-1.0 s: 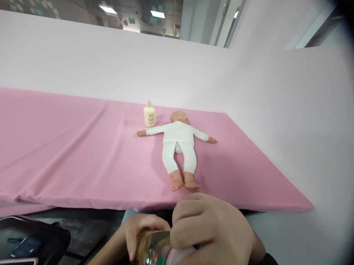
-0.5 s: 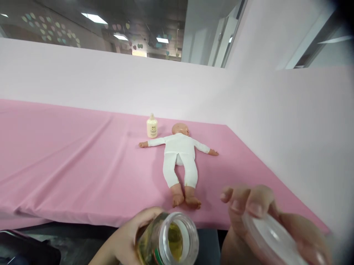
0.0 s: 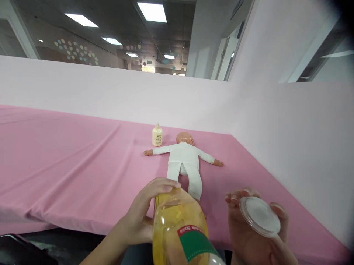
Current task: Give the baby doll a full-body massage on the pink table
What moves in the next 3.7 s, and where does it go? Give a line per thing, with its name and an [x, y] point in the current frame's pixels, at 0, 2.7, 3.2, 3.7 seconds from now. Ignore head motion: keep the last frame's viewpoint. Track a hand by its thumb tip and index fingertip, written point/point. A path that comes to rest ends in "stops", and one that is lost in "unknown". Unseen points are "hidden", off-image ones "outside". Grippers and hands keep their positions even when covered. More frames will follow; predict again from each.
plastic bottle of yellow tea with green label: [180, 230] [174, 222] [168, 224] [162, 226]
translucent white bottle cap: [260, 216] [200, 179] [187, 172] [187, 179]
left hand: [174, 235]/[170, 191] [166, 257]/[184, 200] unknown
right hand: [274, 229]/[271, 211] [211, 188]/[197, 172] [199, 177]/[180, 171] [184, 185]/[180, 170]

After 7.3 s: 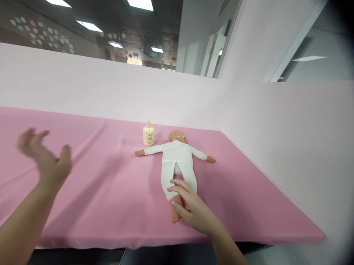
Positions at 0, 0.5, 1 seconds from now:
right hand: [176, 203]/[168, 191] [185, 199]/[179, 188] [181, 140]/[182, 132]

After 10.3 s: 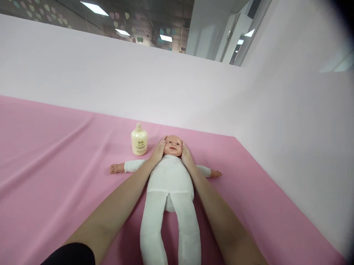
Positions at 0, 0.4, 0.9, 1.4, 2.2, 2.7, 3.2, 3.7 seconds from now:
left hand: [165, 141]/[167, 136] [172, 148]/[168, 136] [165, 143]/[166, 136] [163, 143]/[166, 137] [165, 145]/[165, 137] [169, 149]/[164, 137] [163, 143]/[163, 137] [166, 145]/[164, 137]

